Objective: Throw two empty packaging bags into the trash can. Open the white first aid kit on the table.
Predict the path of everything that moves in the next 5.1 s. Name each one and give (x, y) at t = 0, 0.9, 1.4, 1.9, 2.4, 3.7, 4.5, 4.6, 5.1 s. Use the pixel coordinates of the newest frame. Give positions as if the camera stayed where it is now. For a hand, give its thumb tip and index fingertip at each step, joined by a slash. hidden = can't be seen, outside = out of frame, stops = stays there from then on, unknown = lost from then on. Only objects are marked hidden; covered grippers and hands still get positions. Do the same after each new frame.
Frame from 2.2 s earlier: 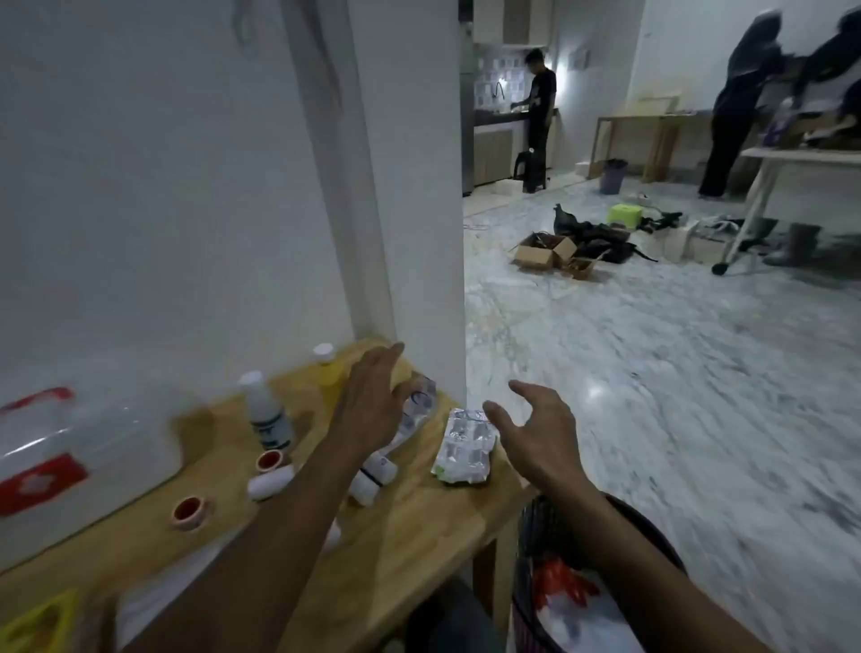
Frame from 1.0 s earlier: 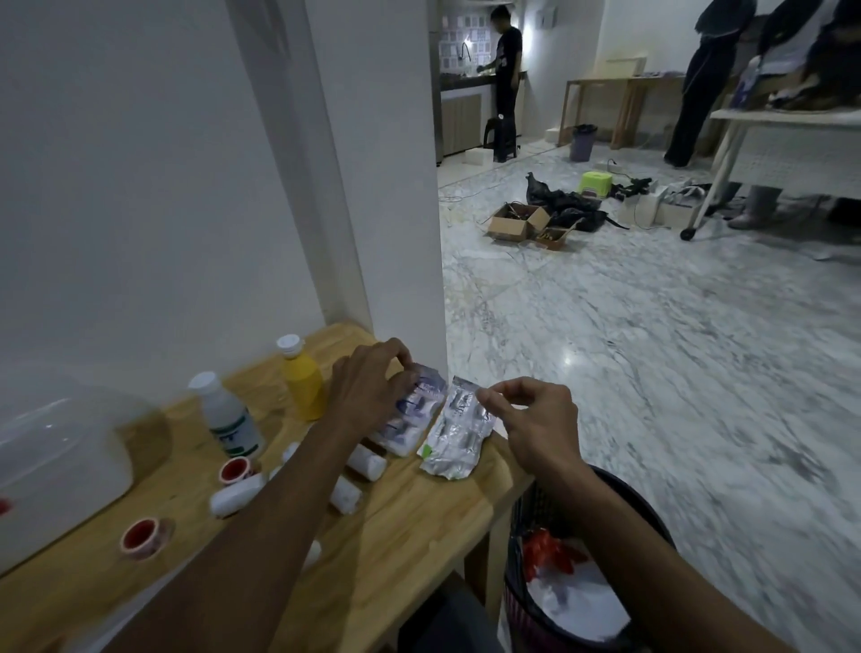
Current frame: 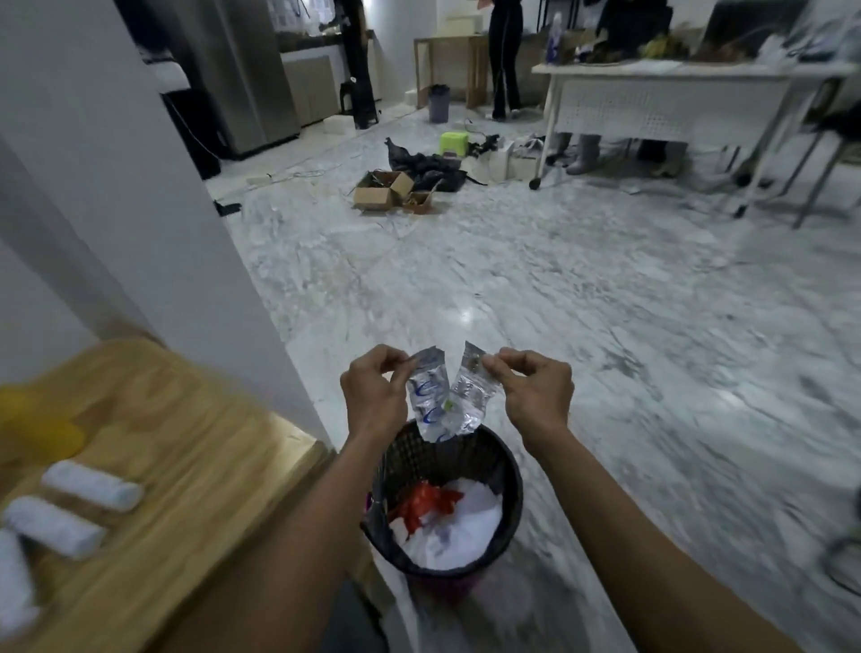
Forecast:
silver foil packet with blue print: (429, 394) (436, 497) hidden hidden hidden hidden hidden hidden hidden
silver foil packet with green corner: (470, 390) (459, 526) (459, 526) (459, 526) hidden hidden hidden hidden hidden
left hand: (416, 360)/(410, 365) (432, 440)/(407, 425) (429, 417)/(407, 404) (379, 358)/(353, 322) outside outside outside outside outside
right hand: (482, 354)/(495, 360) (461, 431)/(481, 429) (469, 416)/(483, 412) (435, 331)/(439, 319) outside outside outside outside outside

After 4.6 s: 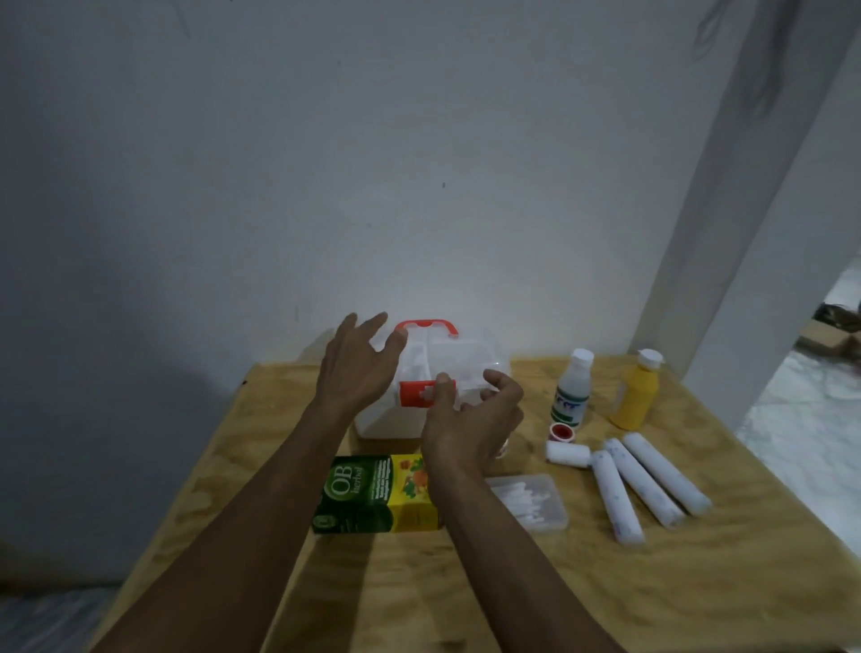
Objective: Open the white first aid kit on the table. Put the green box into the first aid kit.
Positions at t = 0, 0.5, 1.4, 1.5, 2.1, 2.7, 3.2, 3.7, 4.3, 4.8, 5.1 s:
first aid kit's clear lid with red handle and latch: (432, 358) (425, 357) (425, 333) (421, 312) (408, 278) (417, 281) stops
green and yellow OB Herbal box: (379, 493) (379, 493) (379, 493) (379, 493) (379, 493) (379, 493) (379, 493) (375, 492) (414, 479) (512, 332) (492, 351)
left hand: (400, 326)/(382, 309) (396, 329)/(380, 310) (370, 306)/(344, 298) (366, 304)/(333, 299) (412, 371)/(374, 339) (410, 378)/(376, 345) (416, 370)/(382, 347) (413, 362)/(372, 343) (406, 361)/(370, 332) (405, 360)/(381, 349) (405, 359)/(381, 346)
right hand: (447, 371)/(487, 368) (436, 365)/(456, 356) (444, 334)/(449, 324) (442, 301)/(448, 291) (427, 211)/(440, 201) (439, 221)/(442, 221) (448, 245)/(457, 226) (391, 502)/(397, 438) (424, 495)/(423, 427) (523, 334)/(517, 292) (495, 344)/(488, 306)

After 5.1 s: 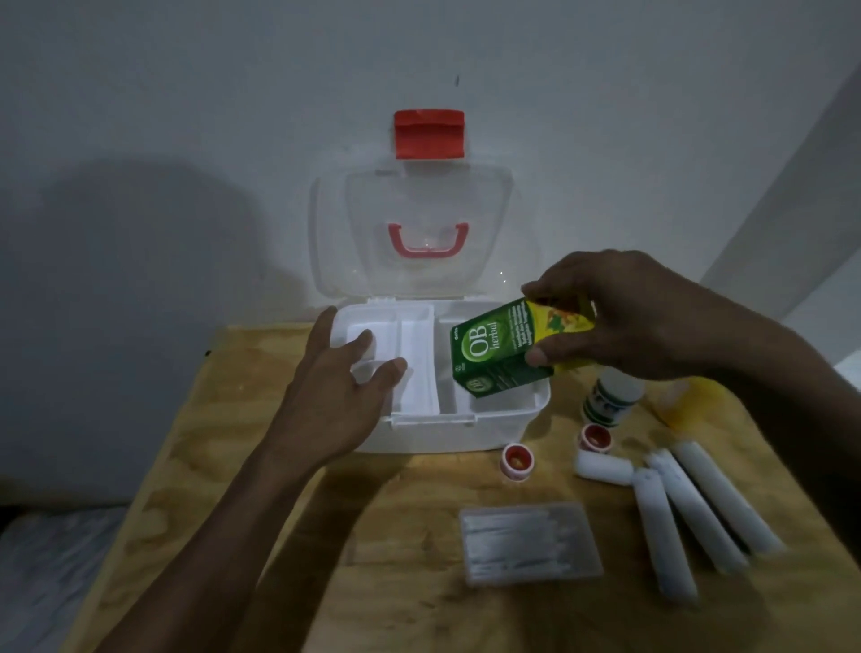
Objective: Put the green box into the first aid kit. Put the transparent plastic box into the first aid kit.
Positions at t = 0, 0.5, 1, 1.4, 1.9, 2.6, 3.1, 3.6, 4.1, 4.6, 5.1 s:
green and yellow OB Herbal box: (518, 345) (466, 371) (462, 386) (468, 387) (458, 394) stops
transparent plastic box of cotton swabs: (530, 543) (530, 543) (530, 543) (530, 543) (530, 543) (530, 543) (528, 547) (524, 542) (532, 336) (475, 338) (465, 347)
right hand: (526, 351)/(517, 282) (447, 377)/(448, 334) (468, 399)/(456, 359) (462, 355)/(444, 317) (442, 353)/(434, 279) (464, 344)/(466, 264) (549, 607)/(552, 508) (547, 595)/(549, 507) (551, 373)/(563, 298) (485, 365)/(489, 312) (465, 375)/(460, 314)

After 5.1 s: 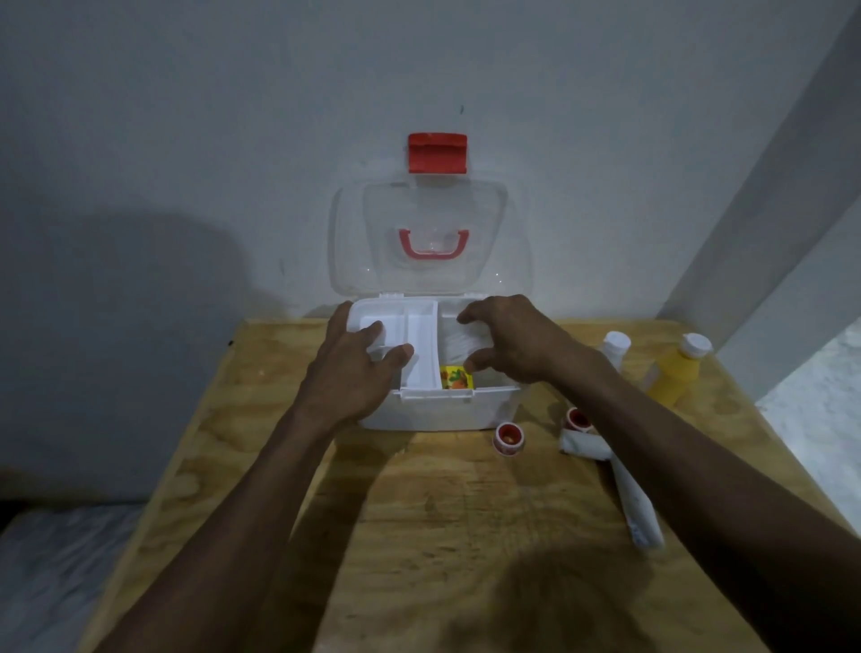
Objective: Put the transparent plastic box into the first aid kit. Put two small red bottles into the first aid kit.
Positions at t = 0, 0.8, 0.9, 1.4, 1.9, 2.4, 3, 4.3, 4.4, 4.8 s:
small red and white tape roll: (509, 438) (509, 438) (509, 438) (509, 438) (509, 438) (509, 438) (510, 438) (475, 450) (465, 432) (373, 320)
small red and white tape roll: (579, 420) (579, 420) (579, 420) (579, 420) (579, 420) (579, 420) hidden (555, 435) (557, 416) (456, 311)
left hand: (406, 339)/(378, 317) (408, 339)/(379, 316) (409, 339)/(378, 315) (410, 337)/(380, 314) (410, 337)/(379, 314) (414, 344)/(381, 329) (530, 447)/(516, 438) (489, 476)/(485, 457) (480, 460)/(474, 440) (382, 326)/(380, 324)
right hand: (464, 360)/(461, 308) (457, 332)/(452, 301) (453, 329)/(449, 301) (435, 314)/(438, 289) (435, 314)/(437, 283) (544, 312)/(531, 289) (585, 412)/(588, 416) (548, 440)/(551, 441) (548, 423)/(552, 423) (446, 317)/(453, 322)

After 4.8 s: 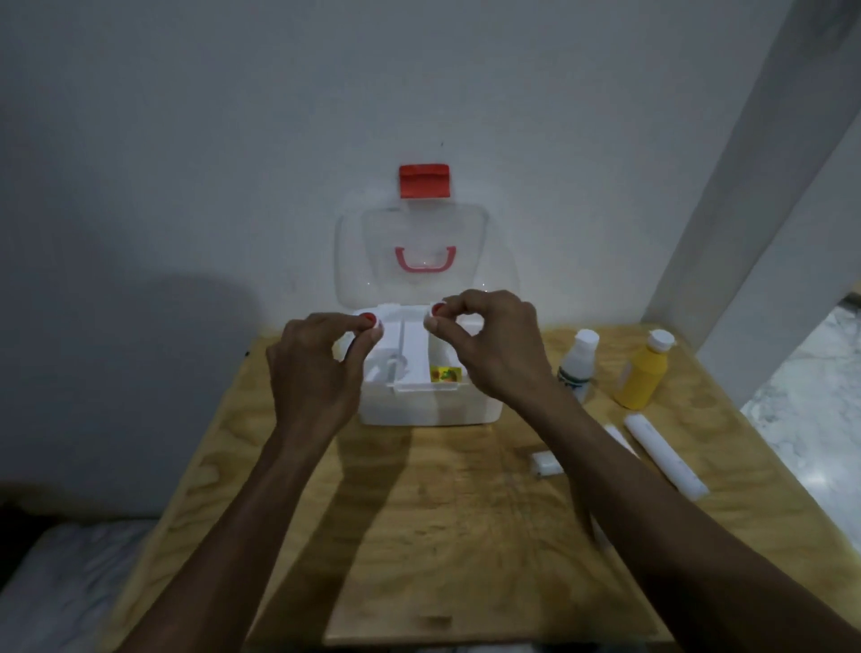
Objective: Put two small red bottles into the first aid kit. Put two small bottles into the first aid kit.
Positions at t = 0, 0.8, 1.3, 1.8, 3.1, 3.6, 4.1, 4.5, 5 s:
small red and white tape roll: (439, 312) (382, 321) (383, 325) stops
small white bottle with green label: (577, 366) (577, 366) (577, 366) (577, 366) (588, 372) (604, 367) (468, 290) (462, 317) (462, 342)
small yellow bottle with white cap: (644, 372) (644, 372) (644, 372) (644, 372) (642, 374) (661, 353) (530, 297) (493, 328) (488, 351)
left hand: (375, 326)/(373, 325) (369, 331)/(359, 327) (364, 334)/(359, 324) (374, 327)/(362, 316) (600, 351)/(593, 331) (614, 330)/(606, 312) (468, 245)/(455, 231) (461, 275)/(452, 263) (470, 301)/(465, 289)
right hand: (429, 316)/(435, 321) (372, 325)/(378, 325) (380, 324)/(380, 318) (421, 306)/(419, 298) (653, 349)/(661, 332) (675, 319)/(683, 304) (546, 255)/(554, 238) (500, 295)/(506, 281) (485, 319)/(490, 311)

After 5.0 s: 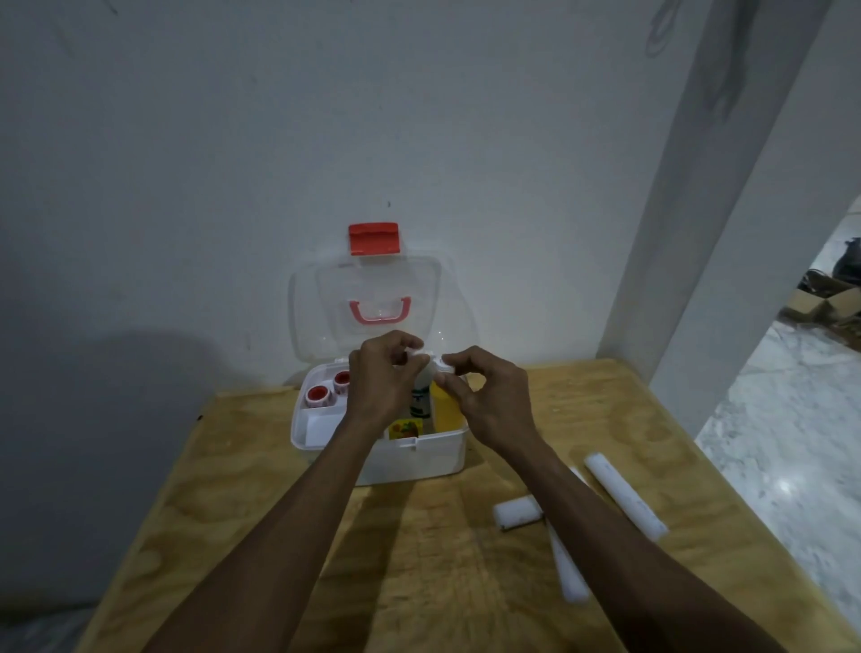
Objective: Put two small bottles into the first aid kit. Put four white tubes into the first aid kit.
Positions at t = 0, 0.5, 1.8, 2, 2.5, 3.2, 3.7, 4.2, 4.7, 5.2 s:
short white gauze roll: (518, 512) (518, 512) (518, 512) (519, 508) (512, 501) (321, 403) (329, 418) (331, 420) (332, 429) (332, 429)
long white gauze roll: (568, 561) (568, 561) (568, 561) (566, 539) (563, 533) (376, 392) (364, 393) (364, 391) (371, 402) (371, 402)
left hand: (425, 352)/(419, 339) (416, 367)/(420, 349) (508, 487)/(501, 462) (533, 512)/(523, 528) (534, 509)/(537, 518) (325, 410)/(312, 394) (334, 419)/(326, 402) (332, 417)/(326, 401) (334, 397)/(328, 385) (561, 449)/(534, 427)
right hand: (440, 371)/(444, 362) (438, 386)/(444, 371) (575, 510)/(577, 490) (565, 525)/(557, 518) (564, 525)/(557, 522) (375, 382)/(387, 366) (357, 387)/(373, 377) (359, 392)/(374, 379) (384, 380)/(392, 362) (606, 423)/(610, 409)

